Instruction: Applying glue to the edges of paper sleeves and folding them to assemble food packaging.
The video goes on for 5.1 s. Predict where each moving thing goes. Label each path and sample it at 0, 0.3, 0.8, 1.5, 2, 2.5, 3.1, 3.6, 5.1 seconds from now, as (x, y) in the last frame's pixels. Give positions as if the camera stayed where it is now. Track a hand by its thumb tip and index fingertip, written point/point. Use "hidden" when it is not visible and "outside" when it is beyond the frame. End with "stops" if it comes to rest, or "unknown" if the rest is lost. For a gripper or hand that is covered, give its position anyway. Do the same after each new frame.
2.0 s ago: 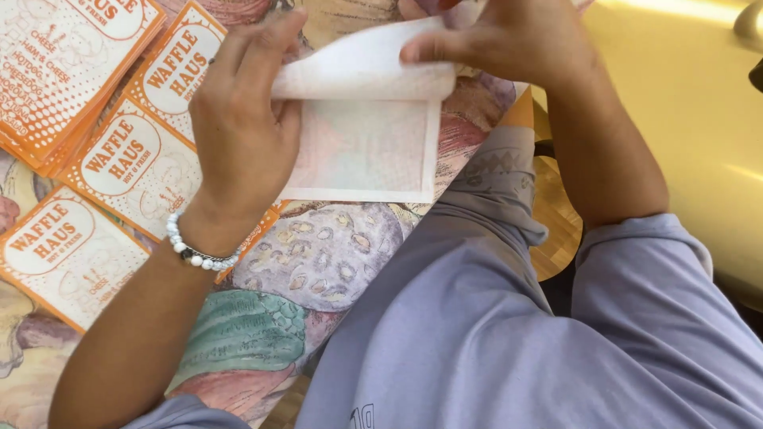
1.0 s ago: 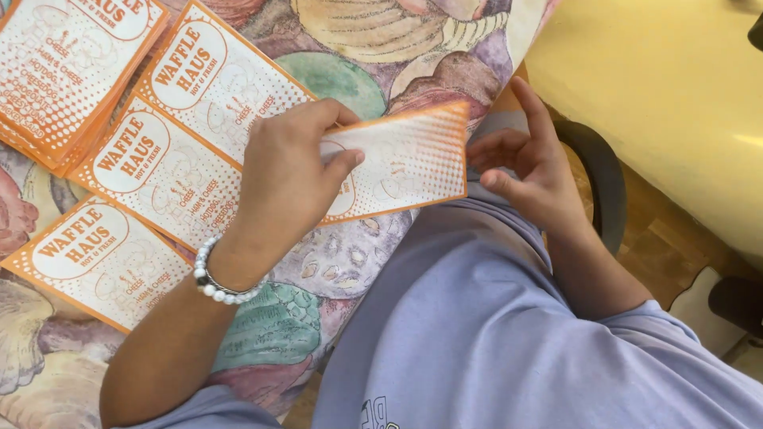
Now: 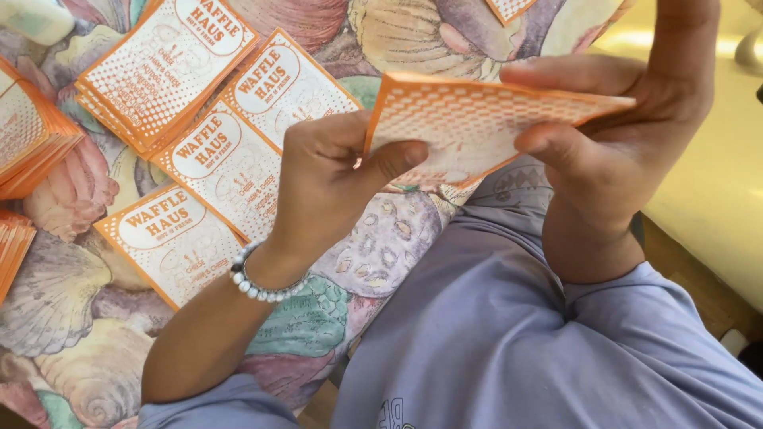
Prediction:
orange and white Waffle Haus paper sleeve: (467, 129) (440, 147) (439, 147) (441, 146) (409, 140) (415, 114) (461, 139) (454, 137) (458, 117)
left hand: (423, 145)/(423, 130) (401, 132)/(388, 114) (385, 129)/(384, 118) (389, 132)/(388, 123) (386, 119)/(383, 112) (280, 91)/(283, 74) (373, 113)/(362, 110) (365, 114)/(353, 111) (350, 111)/(337, 112)
right hand: (523, 130)/outside (478, 129)/(570, 18) (493, 96)/outside (503, 95)/(573, 11) (414, 105)/(425, 91) (491, 159)/(587, 18) (572, 111)/(615, 66) (617, 89)/(625, 83) (562, 102)/(590, 74)

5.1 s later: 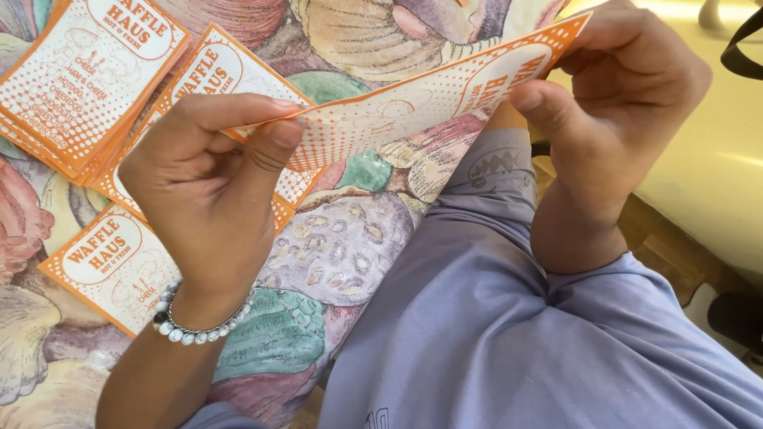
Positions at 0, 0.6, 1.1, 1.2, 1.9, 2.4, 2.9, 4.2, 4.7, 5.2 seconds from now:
orange and white Waffle Haus paper sleeve: (411, 110) (422, 109) (436, 117) (438, 120) (452, 116) (444, 117) (434, 113) (430, 116) (415, 111) (425, 106)
left hand: (290, 113)/(276, 115) (301, 119)/(301, 116) (299, 127)/(302, 122) (301, 132)/(301, 125) (298, 132)/(297, 126) (301, 132)/(302, 124) (304, 123)/(307, 124) (309, 115)/(312, 124) (328, 102)/(330, 106) (335, 114)/(339, 111)
right hand: (522, 85)/(551, 50) (548, 75)/(534, 70) (566, 69)/(561, 89) (572, 70)/(574, 103) (583, 86)/(574, 77) (559, 82)/(568, 67) (567, 61)/(571, 72) (565, 73)/(564, 83) (481, 93)/(494, 79) (494, 93)/(514, 77)

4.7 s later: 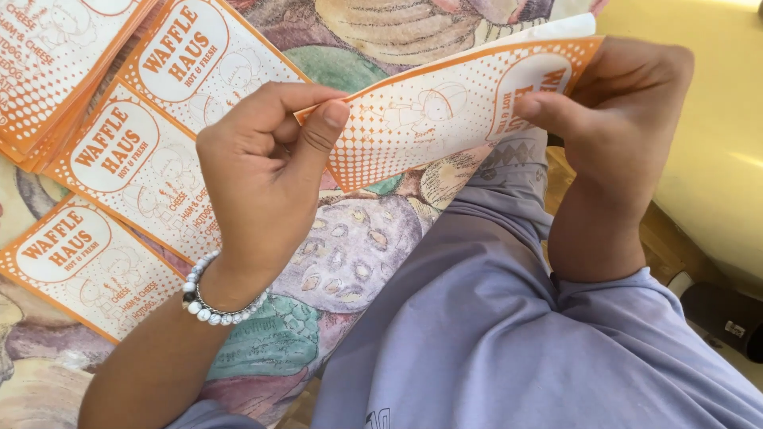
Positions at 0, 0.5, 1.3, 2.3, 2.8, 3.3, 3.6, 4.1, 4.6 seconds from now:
orange and white Waffle Haus paper sleeve: (441, 114) (455, 112) (463, 118) (421, 268) (427, 270) (412, 262) (419, 238) (459, 156) (430, 145)
left hand: (338, 101)/(339, 102) (345, 117)/(350, 110) (368, 137)/(374, 138) (416, 213)/(419, 164) (420, 217)/(395, 145) (417, 192)/(388, 138) (406, 160)/(391, 118) (403, 181)/(406, 154) (380, 133)/(380, 125)
right hand: (522, 97)/(536, 78) (539, 101)/(562, 80) (541, 94)/outside (453, 230)/(456, 3) (438, 217)/(479, 0) (421, 208)/(455, 3) (442, 172)/(470, 23) (581, 99)/(624, 5) (505, 102)/(624, 23)

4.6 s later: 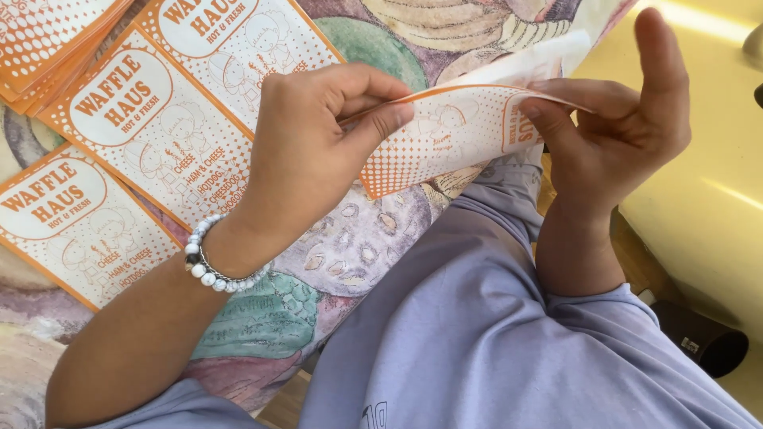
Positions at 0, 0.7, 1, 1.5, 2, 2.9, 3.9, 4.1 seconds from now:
orange and white Waffle Haus paper sleeve: (453, 129) (458, 128) (456, 129) (467, 134) (469, 135) (471, 140) (428, 150) (446, 146)
left hand: (411, 109)/(411, 101) (421, 100)/(418, 71) (425, 107)/(413, 87) (423, 120)/(423, 99) (425, 118)/(429, 99) (424, 119)/(423, 121) (414, 103)/(399, 126) (403, 89)/(400, 109)
right hand: (525, 96)/(650, 28) (511, 177)/(526, 168) (536, 142)/(554, 137) (561, 98)/(577, 106) (574, 96)/(603, 113) (582, 107)/(618, 115) (556, 167)/(554, 153) (571, 205)/(567, 203)

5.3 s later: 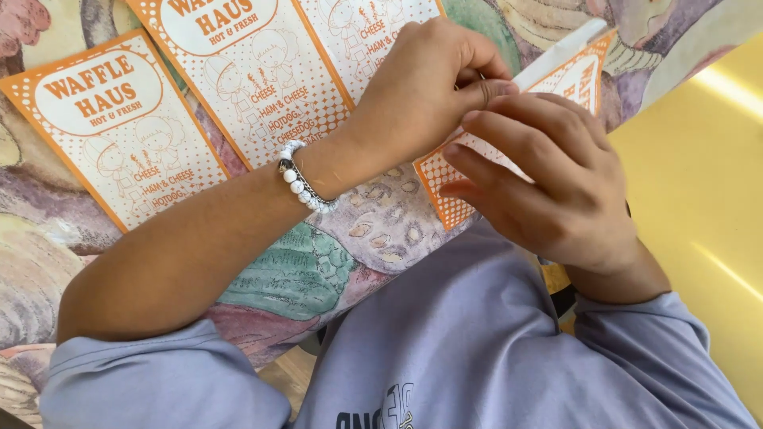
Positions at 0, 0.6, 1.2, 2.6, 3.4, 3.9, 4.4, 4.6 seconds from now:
orange and white Waffle Haus paper sleeve: (507, 137) (491, 167) (503, 184) (522, 193) (528, 195) (538, 196) (525, 205) (522, 209)
left hand: (511, 91)/(504, 103) (519, 123)/(507, 129) (521, 146)/(528, 141) (514, 172)/(559, 150) (528, 168)/(550, 178) (541, 181)/(557, 179) (530, 172)/(556, 183) (534, 172)/(556, 182)
right hand: (445, 183)/(455, 149) (485, 161)/(528, 120) (590, 138)/(676, 47) (628, 119)/(689, 58) (629, 143)/(700, 121) (575, 176)/(637, 107) (611, 196)/(632, 111) (604, 165)/(649, 106)

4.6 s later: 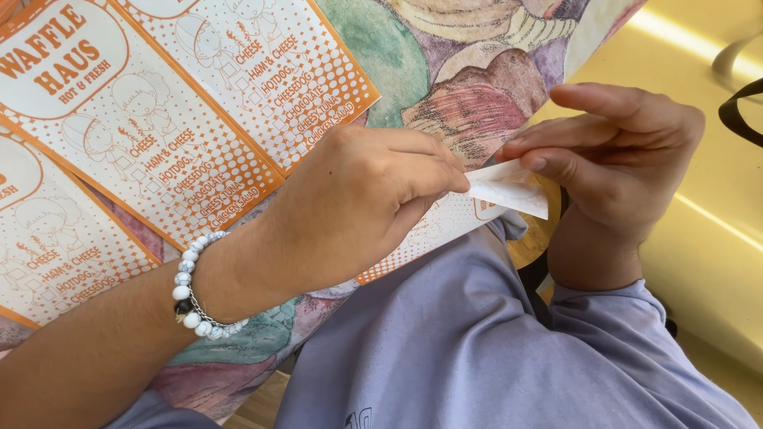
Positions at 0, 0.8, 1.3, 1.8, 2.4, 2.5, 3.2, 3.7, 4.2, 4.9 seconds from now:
orange and white Waffle Haus paper sleeve: (446, 218) (447, 212) (451, 210) (456, 191) (464, 162) (464, 162) (454, 219) (458, 144) (456, 134) (459, 134)
left hand: (443, 183)/(467, 189) (446, 180)/(464, 172) (440, 180)/(461, 169) (447, 156)/(453, 153) (446, 140)/(454, 129) (445, 138)/(454, 127) (490, 214)/(476, 163) (453, 135)/(452, 109) (427, 112)/(430, 88) (430, 123)/(431, 89)
right hand: (525, 154)/(557, 85) (538, 171)/(599, 80) (538, 154)/(608, 63) (534, 135)/(571, 117) (506, 105)/(559, 75) (504, 100)/(557, 70) (513, 93)/(543, 84) (531, 30)/outside (570, 38)/(621, 50) (557, 20)/outside

